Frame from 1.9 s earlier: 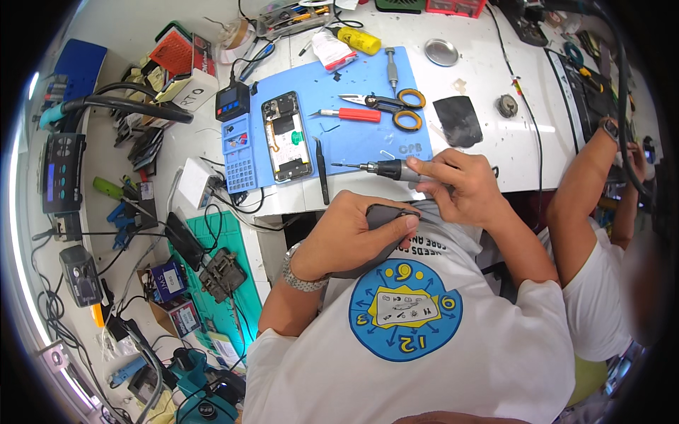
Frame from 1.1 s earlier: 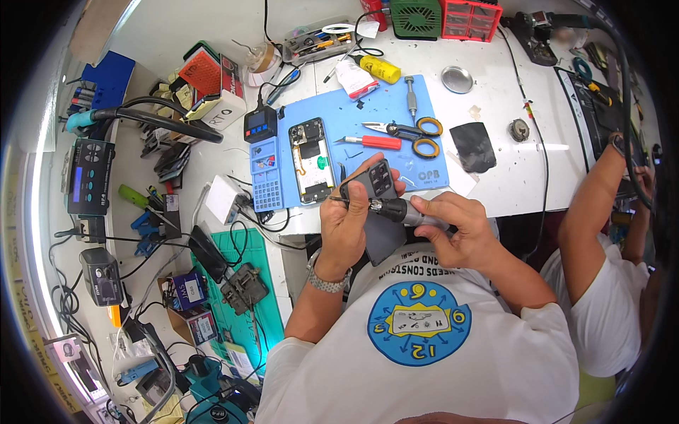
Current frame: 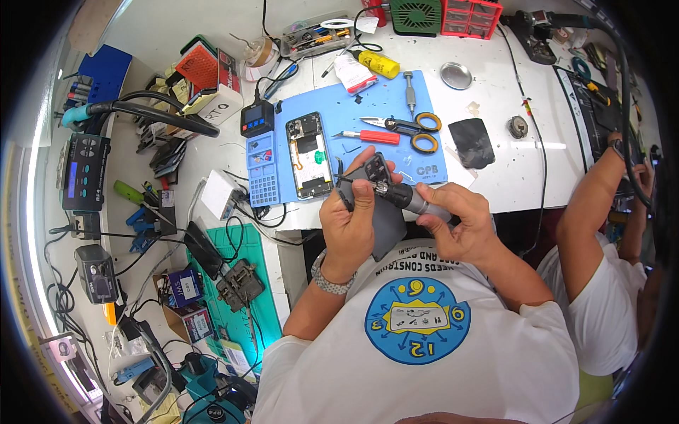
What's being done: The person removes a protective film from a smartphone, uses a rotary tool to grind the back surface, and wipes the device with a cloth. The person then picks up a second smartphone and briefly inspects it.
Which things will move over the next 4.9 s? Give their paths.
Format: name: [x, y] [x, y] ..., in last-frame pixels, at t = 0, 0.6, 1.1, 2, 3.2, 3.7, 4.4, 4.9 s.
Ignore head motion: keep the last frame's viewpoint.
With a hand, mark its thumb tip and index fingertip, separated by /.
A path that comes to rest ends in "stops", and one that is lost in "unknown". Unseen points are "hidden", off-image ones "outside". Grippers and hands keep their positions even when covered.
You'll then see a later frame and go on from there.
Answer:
gray phone back cover: [381, 215] [381, 216] [380, 217] [377, 212] [377, 237] [323, 175] [303, 157] [278, 175]
gray and black rotary tool: [416, 200] [417, 206] [418, 207] [423, 200] [390, 161] [424, 119] [451, 155] [410, 213]
left hand: [364, 182]/[373, 151] [364, 190]/[373, 152] [362, 190]/[370, 150] [368, 182]/[364, 156] [370, 192]/[368, 192] [286, 169]/[278, 157] [341, 171]/[335, 146] [320, 172]/[306, 146]
right hand: [422, 219]/[418, 190] [422, 225]/[418, 194] [423, 226]/[420, 196] [425, 218]/[425, 187] [405, 199]/[401, 163] [412, 159]/[428, 137] [444, 184]/[445, 145] [413, 232]/[408, 192]

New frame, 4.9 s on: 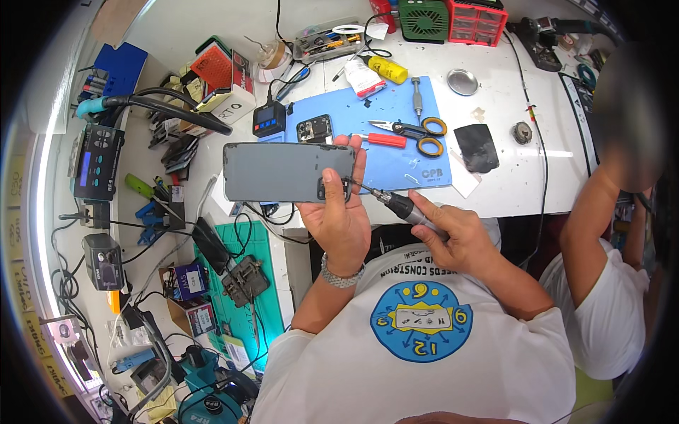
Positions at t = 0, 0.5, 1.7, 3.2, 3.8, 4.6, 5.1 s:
gray phone back cover: [287, 172] [289, 179] [285, 194] [291, 193] [305, 179] stops
gray and black rotary tool: [414, 213] [412, 217] [420, 211] [426, 203] [428, 205] [426, 207] [424, 209]
left hand: [327, 170]/[316, 145] [321, 175]/[315, 150] [314, 182]/[317, 154] [326, 173]/[324, 155] [353, 180]/[336, 154] [342, 179]/[341, 170] [342, 188]/[339, 176]
right hand: [417, 232]/[412, 193] [412, 236]/[409, 196] [418, 232]/[419, 190] [423, 222]/[427, 182] [427, 223]/[425, 185] [425, 227]/[423, 188] [424, 228]/[420, 190]

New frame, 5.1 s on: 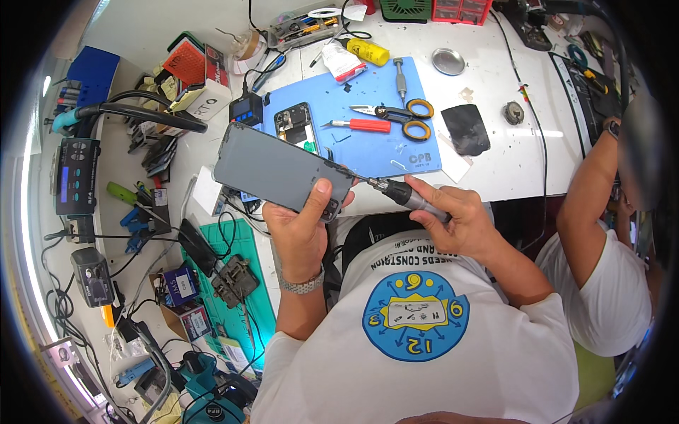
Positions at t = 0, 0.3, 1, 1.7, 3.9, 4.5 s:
gray phone back cover: [281, 170] [280, 172] [282, 176] [291, 181] [285, 178] [287, 194]
gray and black rotary tool: [414, 197] [413, 199] [411, 200] [411, 192] [408, 208] [412, 183]
left hand: [324, 181]/[320, 168] [327, 184]/[319, 171] [327, 189]/[319, 175] [329, 213]/[329, 196] [317, 185]/[326, 183] [316, 194]/[321, 193]
right hand: [415, 217]/[408, 178] [416, 218]/[409, 179] [414, 219]/[406, 180] [415, 212]/[409, 174] [410, 228]/[400, 189] [412, 210]/[407, 172]

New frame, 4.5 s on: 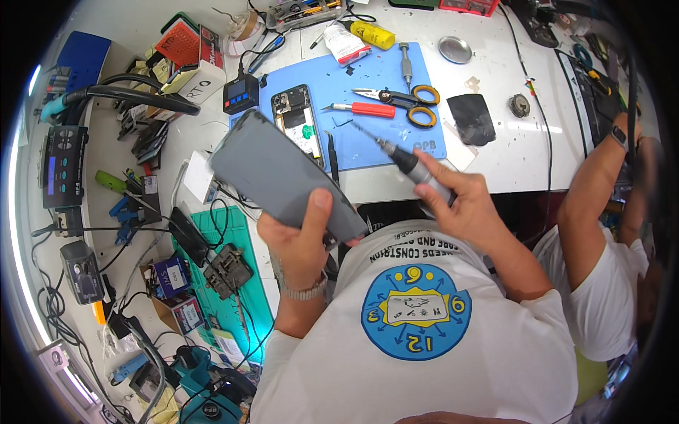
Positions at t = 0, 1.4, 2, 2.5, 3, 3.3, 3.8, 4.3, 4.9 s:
gray phone back cover: [286, 178] [290, 159] [293, 164] [295, 166] [293, 163] [299, 170] [304, 168] [315, 176] [326, 190]
gray and black rotary tool: [417, 171] [415, 199] [415, 200] [416, 199] [415, 199] stops
left hand: [319, 178]/[323, 177] [327, 178]/[325, 174] [330, 182]/[328, 177] [330, 187]/[327, 180] [330, 179]/[328, 177] [335, 183]/[331, 181] [300, 170]/[328, 172] [317, 180]/[335, 181] [316, 180]/[325, 171]
right hand: [416, 199]/[413, 158] [414, 220]/[406, 178] [414, 222]/[406, 180] [414, 221]/[407, 178] [415, 220]/[407, 179] [415, 219]/[408, 177] [413, 216]/[407, 175] [413, 214]/[408, 173] [411, 219]/[403, 176]

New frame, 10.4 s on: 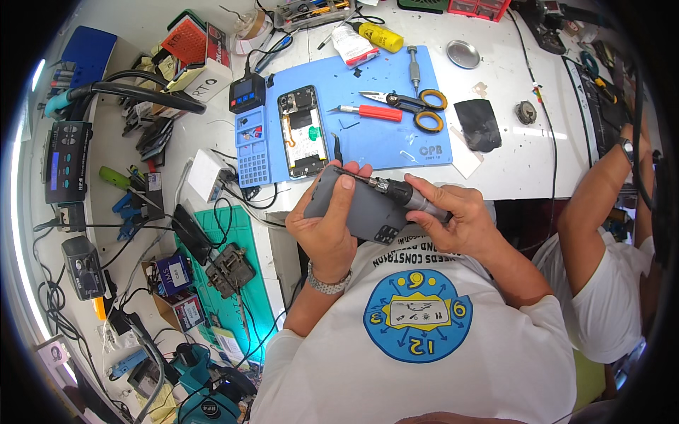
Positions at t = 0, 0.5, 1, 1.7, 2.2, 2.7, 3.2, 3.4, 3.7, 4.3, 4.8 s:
gray phone back cover: [359, 207] [359, 203] [362, 200] [344, 195] [346, 197] [349, 197] [349, 199] [348, 199] [344, 203] [339, 213] [343, 221]
gray and black rotary tool: [415, 197] [414, 196] [414, 194] [412, 195] [412, 196] [416, 196] [414, 196] [413, 197] [413, 197] [425, 180] [415, 199]
left hand: [345, 181]/[338, 160] [345, 176]/[338, 158] [351, 175]/[341, 153] [343, 174]/[311, 146] [344, 177]/[312, 150] [349, 176]/[326, 149] [350, 177]/[331, 155] [350, 178]/[331, 156] [351, 178]/[336, 158] [353, 188]/[340, 172] [358, 194]/[347, 174]
right hand: [412, 219]/[408, 176] [411, 218]/[408, 175] [415, 214]/[410, 171] [412, 219]/[407, 177] [412, 218]/[407, 175] [413, 219]/[410, 176] [412, 217]/[408, 175] [414, 218]/[408, 176] [414, 218]/[408, 176] [418, 202]/[419, 161] [418, 214]/[413, 173]

